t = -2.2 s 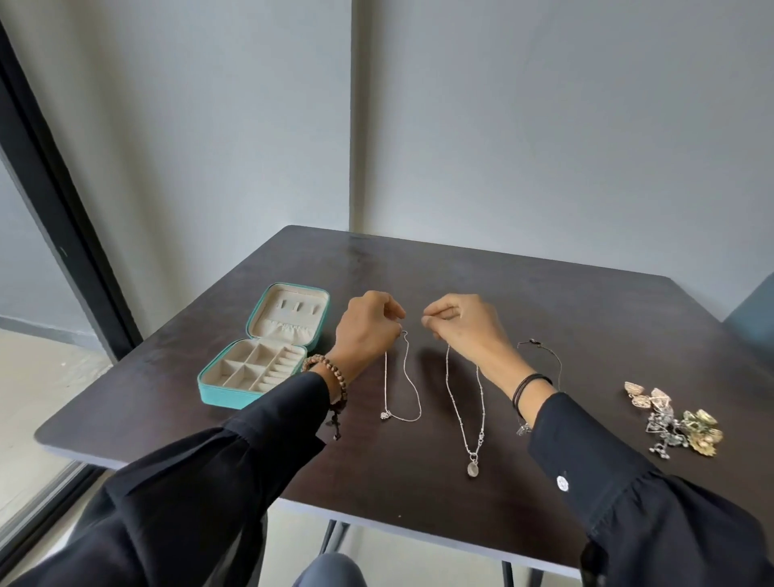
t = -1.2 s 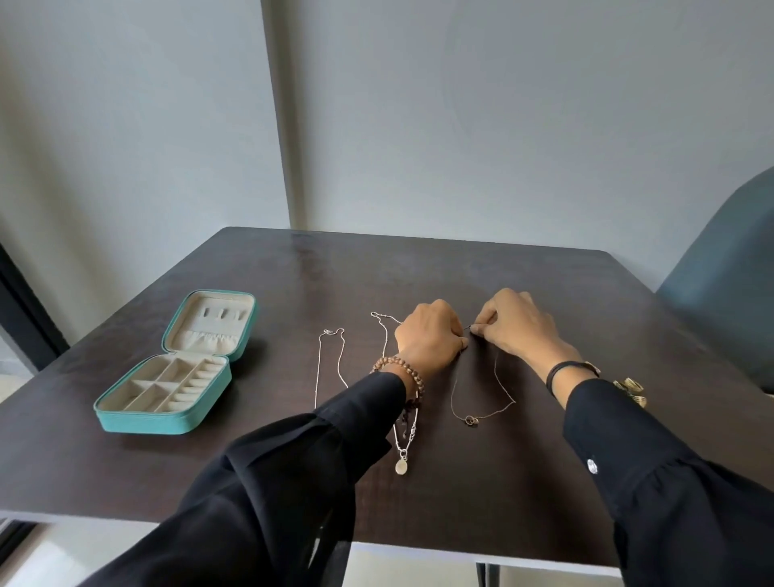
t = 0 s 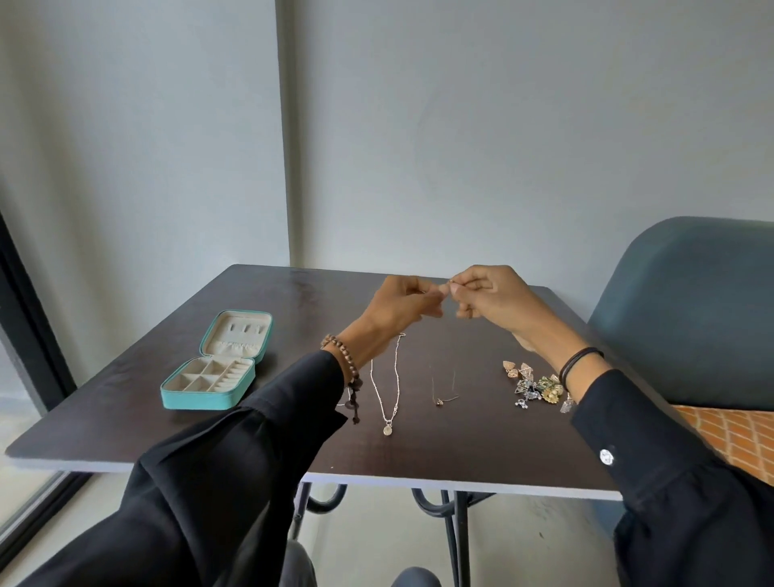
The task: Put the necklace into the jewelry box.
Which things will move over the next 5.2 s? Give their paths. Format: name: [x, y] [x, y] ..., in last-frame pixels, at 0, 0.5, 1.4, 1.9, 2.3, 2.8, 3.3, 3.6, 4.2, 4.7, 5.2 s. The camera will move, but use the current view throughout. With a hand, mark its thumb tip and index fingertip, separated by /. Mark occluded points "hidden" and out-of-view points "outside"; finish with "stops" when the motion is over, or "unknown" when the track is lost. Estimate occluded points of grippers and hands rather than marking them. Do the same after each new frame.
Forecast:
thin gold necklace: [444, 357] [466, 334] [467, 348] [467, 362] [460, 365] [456, 375] [462, 379] [464, 381] [460, 400] stops
left hand: [448, 289]/[441, 301] [444, 350]/[437, 367] [436, 399]/[437, 408] [460, 413]/[456, 405] [471, 428]/[466, 430] [479, 427]/[477, 433] [488, 432]/[490, 433] [490, 439]/[493, 428] [427, 401]/[430, 399] [403, 416]/[389, 408] [382, 417]/[381, 417]
right hand: [454, 289]/[449, 291] [480, 252]/[477, 261] [482, 252]/[478, 264] [470, 281]/[466, 289] [454, 312]/[447, 314] [450, 335]/[445, 335] [452, 340]/[447, 341] [455, 340]/[448, 343] [422, 338]/[418, 340] [386, 373]/[381, 372] [399, 415]/[395, 412]

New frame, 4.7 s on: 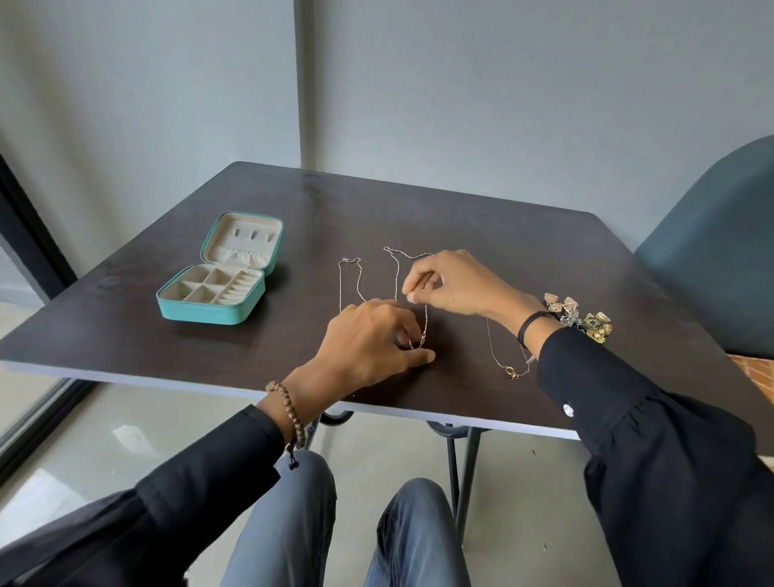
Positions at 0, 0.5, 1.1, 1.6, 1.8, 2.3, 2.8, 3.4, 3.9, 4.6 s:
long silver necklace with oval pendant: [410, 300] [414, 302] [426, 288] [456, 269] [464, 241] [459, 202] [482, 218] [463, 239] [459, 247] [462, 265]
left hand: [435, 346]/[418, 336] [410, 345]/[408, 344] [397, 325]/[401, 317] [396, 325]/[394, 314] [399, 333]/[394, 321] [397, 336]/[403, 317] [411, 340]/[420, 322] [410, 354]/[421, 363] [426, 357]/[429, 367] [449, 365]/[445, 346]
right hand: [414, 296]/[408, 295] [427, 343]/[423, 339] [448, 273]/[443, 271] [508, 136]/[496, 126] [532, 81]/[521, 69] [533, 70]/[531, 17] [539, 71]/[547, 53] [516, 90]/[506, 77] [502, 116]/[490, 119] [487, 169]/[475, 167]

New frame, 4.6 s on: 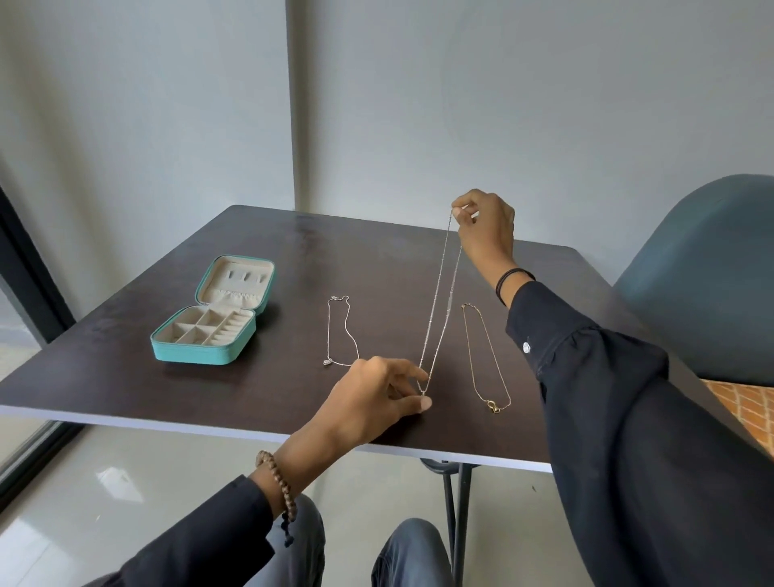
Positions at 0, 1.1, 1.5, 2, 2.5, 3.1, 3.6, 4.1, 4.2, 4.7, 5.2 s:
long silver necklace with oval pendant: [441, 303] [424, 330] [426, 338] [423, 340] [420, 361] stops
short silver necklace with small charm: [340, 332] [340, 332] [340, 332] [340, 332] [340, 332] [326, 334] [316, 332] [319, 334] [321, 332] [343, 325] [352, 326]
left hand: [431, 400]/[428, 381] [446, 400]/[443, 402] [448, 401]/[445, 410] [446, 400]/[447, 407] [349, 352]/[353, 352] [318, 345]/[316, 347] [317, 349]/[315, 348] [321, 340]/[323, 341] [325, 331]/[325, 333] [325, 310]/[330, 315] [327, 325]/[334, 326]
right hand: [465, 212]/[453, 211] [425, 265]/[415, 265] [418, 279]/[414, 279] [420, 277]/[413, 279] [344, 289]/[344, 291] [344, 295]/[348, 303] [354, 276]/[346, 272] [374, 254]/[364, 253] [388, 245]/[378, 243] [415, 242]/[405, 237] [400, 247]/[395, 240]

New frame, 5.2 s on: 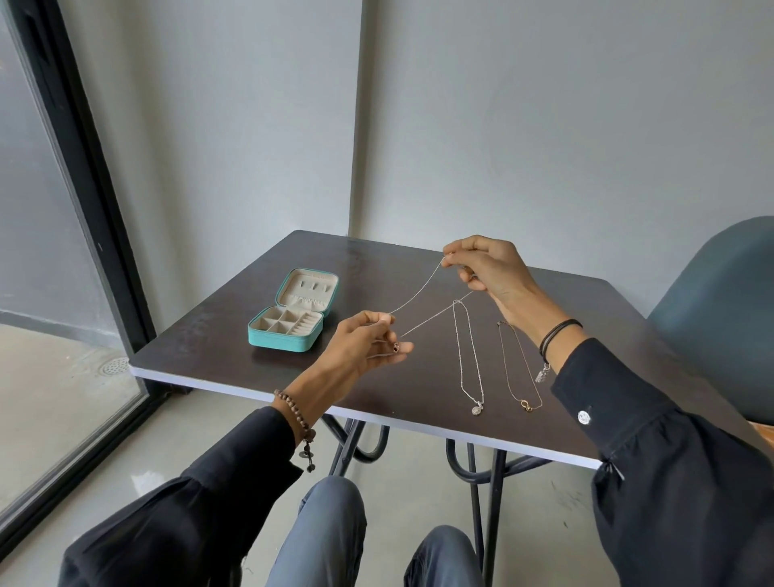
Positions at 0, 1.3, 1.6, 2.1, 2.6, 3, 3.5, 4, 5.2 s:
short silver necklace with small charm: [428, 305] [424, 304] [430, 304] [430, 319] [430, 320] [418, 336] [414, 348] [415, 355] [402, 303]
left hand: [388, 323]/[394, 324] [397, 346]/[393, 357] [402, 348]/[398, 359] [420, 370]/[415, 375] [421, 370]/[418, 361] [411, 380]/[414, 379] [425, 394]/[425, 391] [417, 338]/[414, 343] [399, 247]/[409, 242]
right hand: [451, 262]/[447, 257] [455, 252]/[463, 261] [455, 246]/[450, 259] [435, 257]/[430, 268] [434, 266]/[432, 269] [417, 287]/[414, 289] [414, 312]/[411, 313] [413, 312]/[414, 314] [409, 317]/[407, 310]

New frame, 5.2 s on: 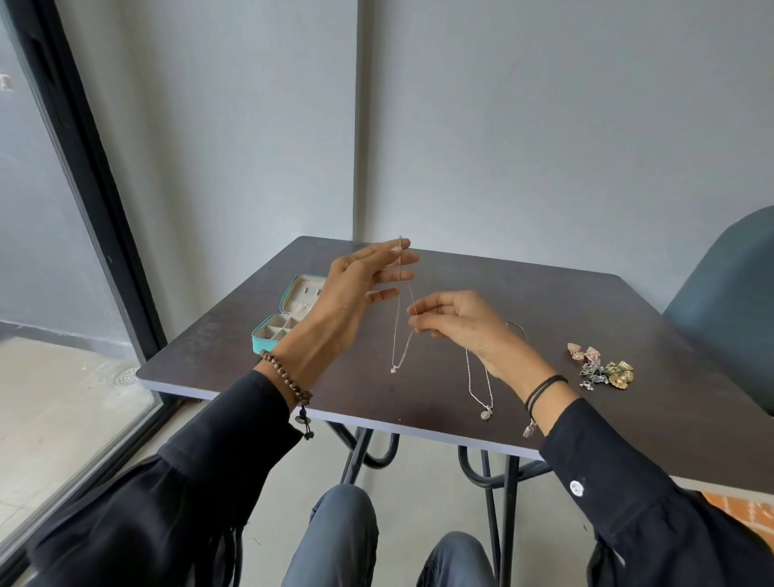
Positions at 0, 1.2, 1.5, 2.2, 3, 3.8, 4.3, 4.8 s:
short silver necklace with small charm: [403, 309] [415, 316] [424, 330] [434, 317] [407, 328] [348, 308] [317, 287] [322, 288]
teal jewelry box: [288, 317] [288, 317] [288, 317] [288, 317] [288, 317] [288, 317] [288, 317] [303, 322]
left hand: [399, 251]/[409, 246] [417, 278]/[426, 312] [426, 283]/[438, 297] [426, 294]/[437, 315] [404, 285]/[401, 311] [336, 282]/[348, 293] [276, 287]/[280, 290] [292, 293]/[295, 314]
right hand: [413, 322]/[411, 315] [423, 285]/[425, 297] [430, 293]/[430, 294] [448, 262]/[466, 296] [408, 299]/[403, 315] [339, 272]/[343, 292] [309, 256]/[311, 270] [314, 257]/[315, 267]

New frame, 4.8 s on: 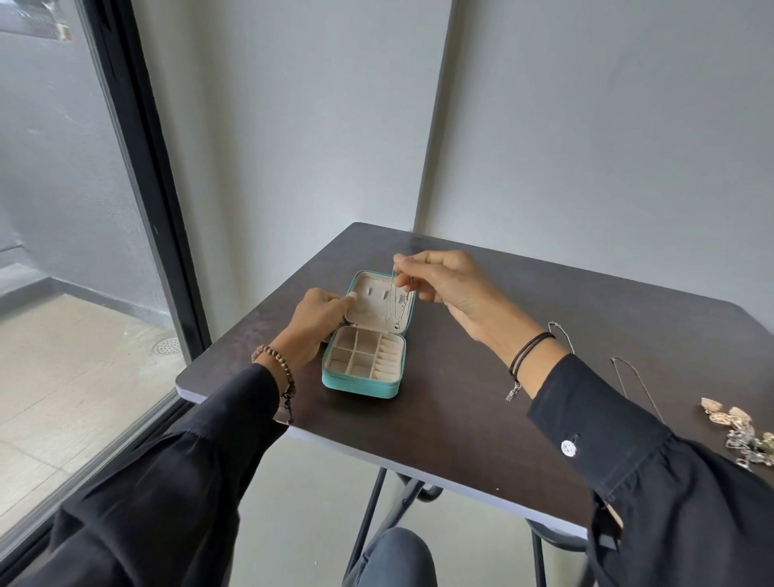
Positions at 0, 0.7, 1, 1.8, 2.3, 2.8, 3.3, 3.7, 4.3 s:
short silver necklace with small charm: [399, 298] [445, 329] [444, 332] [436, 335] [434, 333] [432, 334] [431, 333] [425, 335] [422, 335]
teal jewelry box: [370, 335] [459, 373] [457, 374] [455, 373] [452, 372] [452, 373] [448, 370] [444, 368] [439, 368]
left hand: [353, 294]/[354, 319] [424, 323]/[434, 332] [423, 324]/[431, 328] [427, 324]/[434, 323] [423, 324]/[429, 317] [423, 324]/[430, 316] [418, 322]/[428, 316] [414, 319]/[424, 324] [393, 336]/[398, 324]
right hand: [395, 258]/[393, 271] [442, 290]/[438, 305] [442, 297]/[439, 306] [453, 307]/[451, 308] [451, 293]/[455, 300] [466, 316]/[453, 311] [458, 318]/[450, 308] [444, 356]/[437, 334] [460, 364]/[453, 347]

